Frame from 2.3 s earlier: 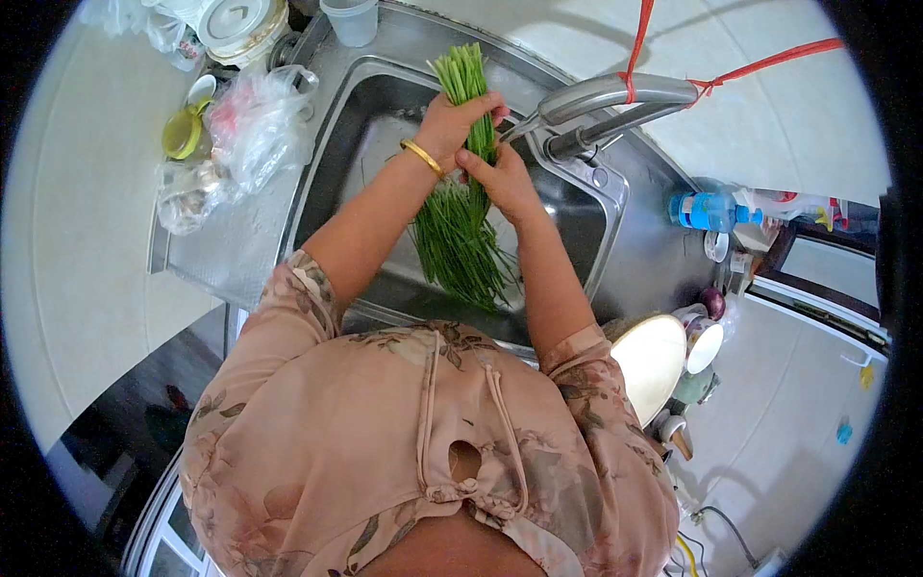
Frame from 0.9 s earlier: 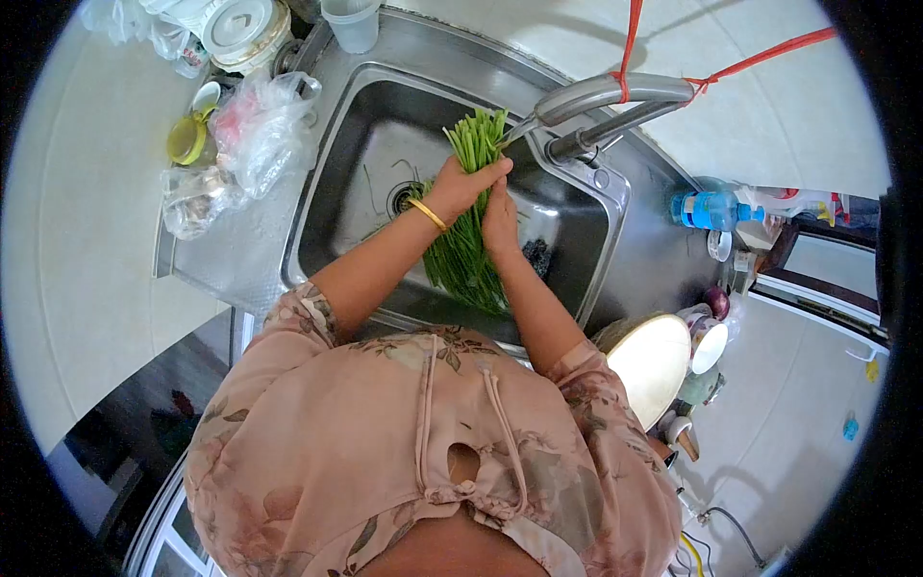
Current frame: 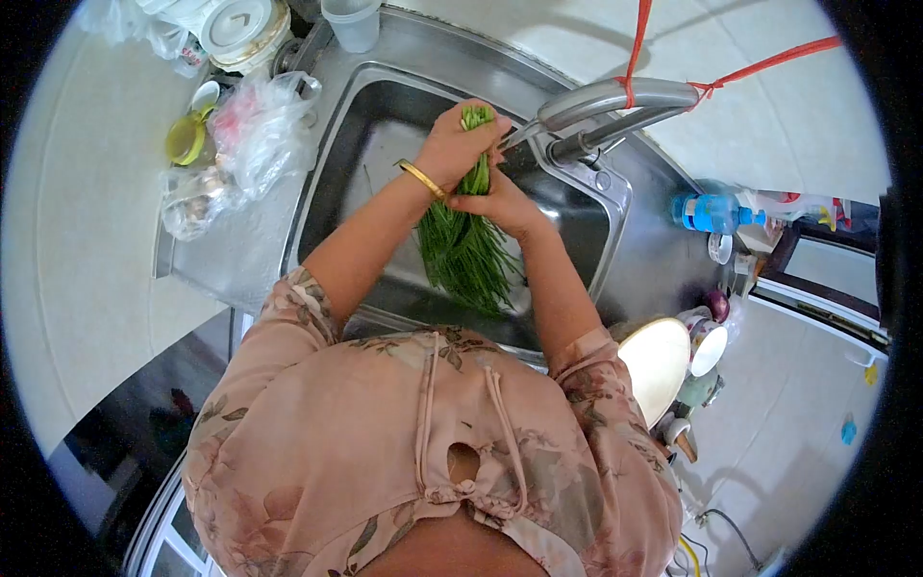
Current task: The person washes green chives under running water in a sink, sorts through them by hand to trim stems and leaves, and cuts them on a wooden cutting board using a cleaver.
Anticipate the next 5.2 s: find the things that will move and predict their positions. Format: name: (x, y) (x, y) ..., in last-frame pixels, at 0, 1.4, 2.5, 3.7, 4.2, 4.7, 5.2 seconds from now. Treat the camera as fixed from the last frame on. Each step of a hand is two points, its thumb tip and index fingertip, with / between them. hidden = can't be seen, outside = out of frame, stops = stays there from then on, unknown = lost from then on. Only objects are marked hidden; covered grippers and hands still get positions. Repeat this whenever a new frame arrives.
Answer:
small bunch of green chives: (475, 166) (489, 148) (476, 162) (633, 442) (662, 521) (644, 515) hidden
left hand: (506, 130)/(499, 121) (517, 164)/(508, 142) (509, 151)/(497, 158) (672, 401)/(664, 406) (659, 490)/(661, 473) (402, 275)/(406, 276) (396, 217)/(394, 220)
right hand: (455, 197)/(456, 173) (578, 137)/(636, 129) (447, 197)/(471, 169) (608, 440)/(664, 415) (654, 522)/(665, 514) (687, 472)/(705, 459) (527, 297)/(533, 275)

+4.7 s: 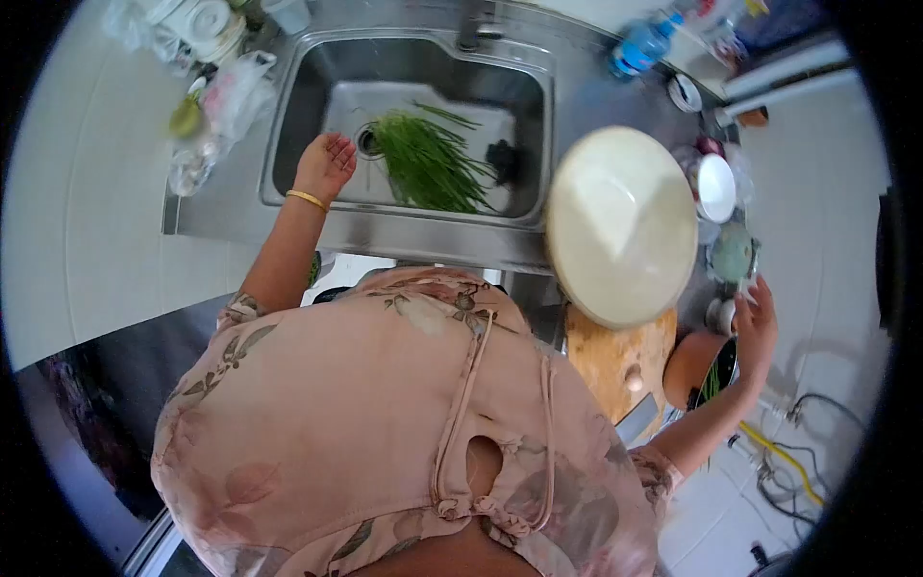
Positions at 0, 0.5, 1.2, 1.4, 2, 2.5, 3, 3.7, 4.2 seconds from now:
large bunch of green chives: (428, 163) (428, 163) (431, 168) (431, 166) (428, 166) (411, 158) (371, 61) (297, 67) (200, 114)
left hand: (333, 134)/(338, 137) (361, 150)/(363, 158) (387, 147)/(376, 152) (394, 139)/(378, 144) (401, 131)/(394, 145) (397, 117)/(397, 119) (371, 68)/(350, 34) (273, 2)/outside (210, 62)/(226, 26)
right hand: (741, 299)/(758, 277) (460, 141)/(466, 129) (451, 123)/(456, 112) (448, 126)/(454, 123) (406, 141)/(423, 136) (390, 146)/(410, 129) (350, 70)/(355, 42) (268, 61)/(271, 1) (212, 94)/(222, 61)

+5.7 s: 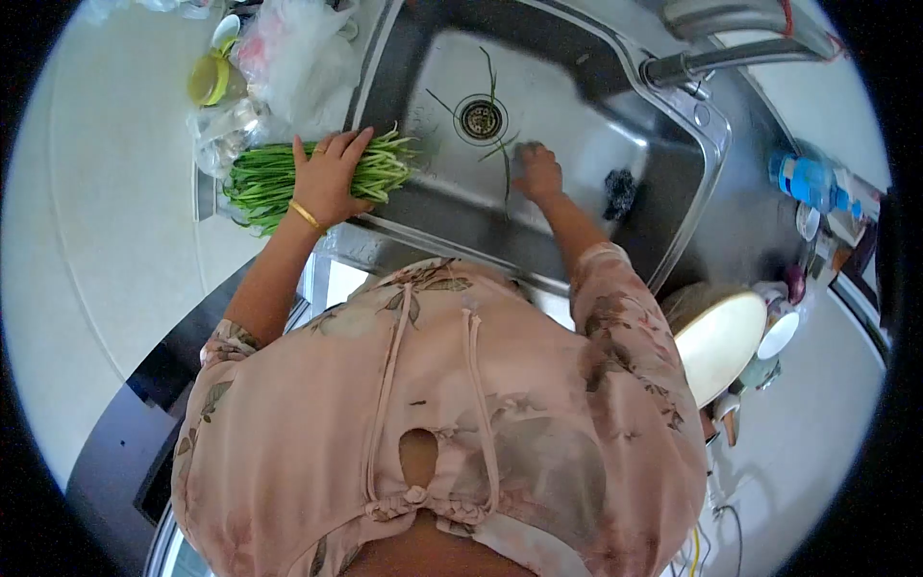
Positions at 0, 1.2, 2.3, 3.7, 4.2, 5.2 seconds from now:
left hand: (364, 202)/(369, 130) (343, 223)/(315, 186) (301, 324)/(287, 319) (343, 213)/(338, 194) (305, 199)/(302, 188) (326, 194)/(326, 165)
right hand: (519, 177)/(528, 156) (497, 104)/(502, 94) (288, 317)/(276, 306) (371, 215)/(378, 209) (379, 198)/(381, 184) (327, 167)/(335, 153)

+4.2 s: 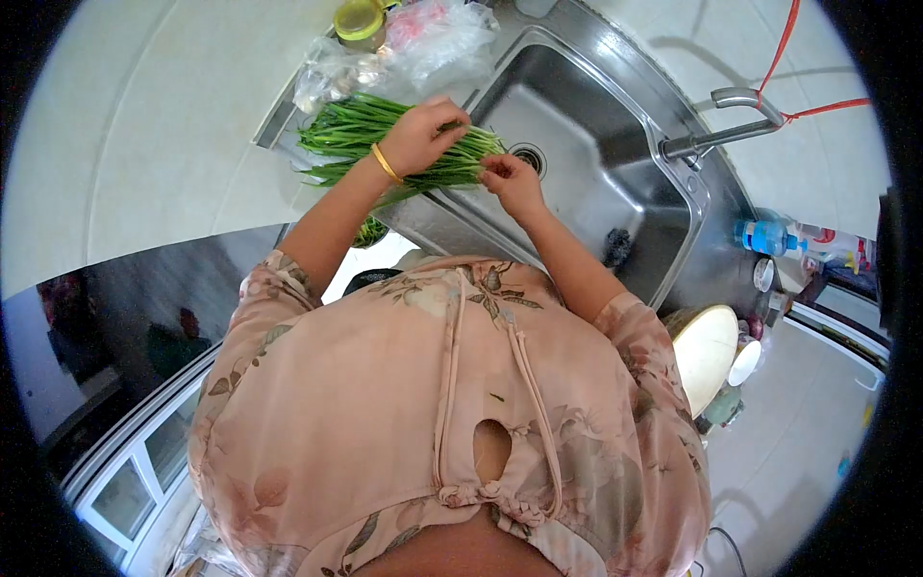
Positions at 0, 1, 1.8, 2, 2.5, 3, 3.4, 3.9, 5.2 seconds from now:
handful of green chives with pale stems: hidden (407, 131) (408, 125) (404, 119) (410, 129) (359, 87) (429, 95) (552, 139) (555, 147)
left hand: (463, 134)/(464, 125) (452, 149)/(459, 128) (450, 134)/(456, 125) (445, 126)/(448, 115) (448, 145)/(453, 125) (412, 93)/(413, 74) (487, 85)/(473, 83) (595, 136)/(589, 141) (602, 128)/(598, 136)
right hand: (482, 175)/(484, 166) (485, 121)/(487, 117) (466, 135)/(468, 128) (486, 156)/(499, 134) (479, 149)/(481, 138) (469, 166)/(467, 147) (522, 94)/(518, 88) (640, 103)/(642, 80) (661, 102)/(642, 93)

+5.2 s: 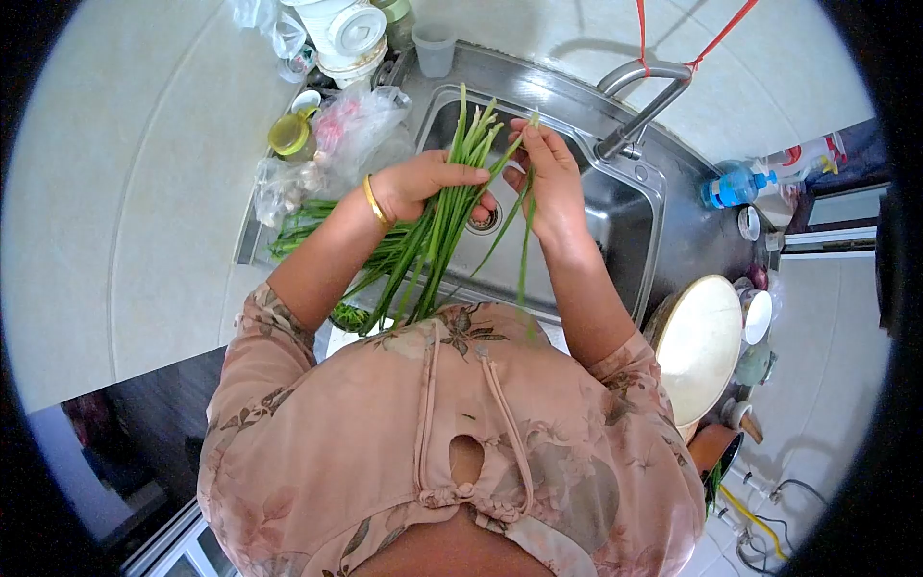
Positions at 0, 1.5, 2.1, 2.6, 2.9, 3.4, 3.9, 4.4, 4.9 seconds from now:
handful of green chives with pale stems: (450, 209) (464, 211) (472, 214) (471, 211) (469, 212) (467, 208) (470, 215) stops
left hand: (484, 176)/(489, 182) (493, 175)/(503, 182) (486, 168)/(492, 177) (487, 173)/(492, 183) (485, 164)/(494, 178) (467, 167)/(473, 175) (479, 173)/(488, 184) (481, 181)/(496, 189) (487, 185)/(494, 187)
right hand: (531, 126)/(514, 126) (498, 140)/(492, 149) (516, 130)/(515, 137) (500, 131)/(499, 134) (510, 127)/(508, 131) (495, 142)/(494, 149) (490, 143)/(488, 151) (495, 136)/(494, 142) (495, 142)/(492, 136)

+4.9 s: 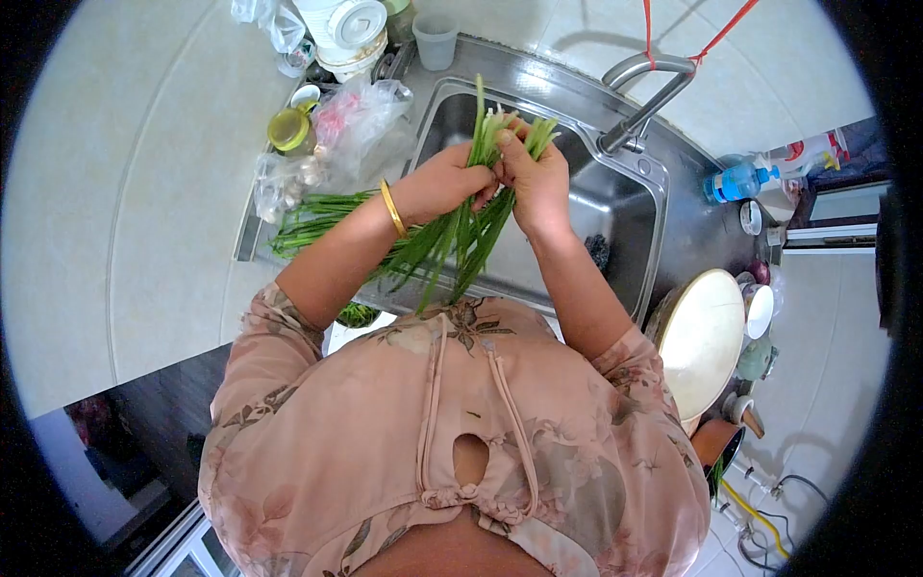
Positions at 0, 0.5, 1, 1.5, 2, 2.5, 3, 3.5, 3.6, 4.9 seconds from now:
handful of green chives with pale stems: (476, 209) (481, 212) (486, 212) (488, 212) (495, 203) (493, 208) (486, 207) (494, 228) (491, 229) (642, 460)
left hand: (493, 178)/(500, 180) (506, 178)/(522, 152) (505, 158)/(506, 168) (501, 147)/(505, 163) (490, 167)/(490, 170) (493, 154)/(483, 167) (493, 150)/(492, 141) (523, 176)/(537, 197) (522, 178)/(531, 202) (643, 484)/(640, 464)
right hand: (501, 135)/(497, 129) (500, 144)/(498, 137) (520, 138)/(510, 140) (516, 137)/(500, 145) (516, 124)/(508, 124) (507, 136)/(502, 143) (514, 134)/(502, 137) (527, 157)/(513, 153) (527, 159)/(512, 151) (631, 498)/(643, 499)

